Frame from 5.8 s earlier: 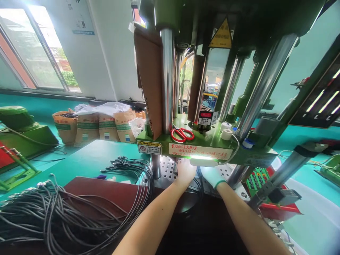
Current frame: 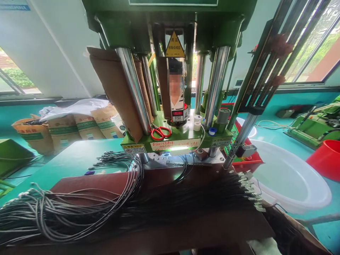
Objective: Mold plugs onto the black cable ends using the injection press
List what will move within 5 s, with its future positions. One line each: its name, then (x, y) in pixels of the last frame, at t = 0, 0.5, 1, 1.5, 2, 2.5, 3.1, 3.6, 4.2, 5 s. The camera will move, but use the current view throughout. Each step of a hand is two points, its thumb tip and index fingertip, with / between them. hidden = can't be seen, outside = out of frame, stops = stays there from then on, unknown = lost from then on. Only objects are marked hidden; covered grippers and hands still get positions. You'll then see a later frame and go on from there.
bunch of black cables with metal connectors: hidden hidden hidden hidden hidden (212, 184) (226, 192) (247, 239) (255, 245) (246, 232)

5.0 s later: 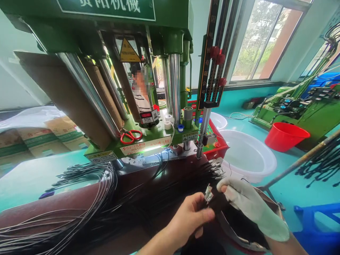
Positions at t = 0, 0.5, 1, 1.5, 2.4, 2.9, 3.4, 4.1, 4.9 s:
bunch of black cables with metal connectors: (205, 203) (201, 209) (188, 210) (166, 201) (190, 198) (183, 194) (183, 197) (182, 194) (176, 196)
left hand: (213, 210)/(209, 207) (209, 204)/(210, 209) (202, 201)/(201, 210) (171, 189)/(172, 197) (200, 190)/(196, 199) (191, 185)/(187, 193) (194, 188)/(188, 195) (190, 186)/(186, 191) (173, 178)/(175, 185)
right hand: (223, 187)/(221, 194) (206, 201)/(201, 196) (183, 203)/(174, 193) (180, 162)/(176, 159) (203, 182)/(197, 189) (200, 184)/(195, 178) (197, 186)/(193, 178) stops

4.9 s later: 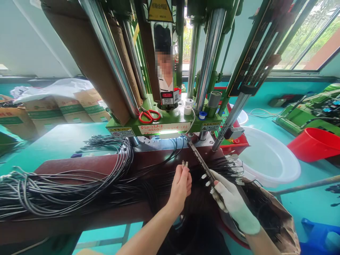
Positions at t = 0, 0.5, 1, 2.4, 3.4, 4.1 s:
metal connector jig bar: (205, 169) (203, 172) (205, 170) (201, 173) (183, 171) (182, 161)
bunch of black cables with metal connectors: (189, 184) (191, 186) (193, 185) (194, 188) (183, 188) (186, 175)
left hand: (188, 166)/(189, 173) (196, 172)/(193, 178) (185, 163)/(185, 168) (187, 165)/(181, 180) (167, 183)/(166, 188) (161, 153)/(160, 157)
right hand: (214, 179)/(208, 171) (213, 181)/(206, 173) (214, 180)/(209, 171) (212, 184)/(205, 174) (204, 174)/(196, 173) (198, 152)/(194, 154)

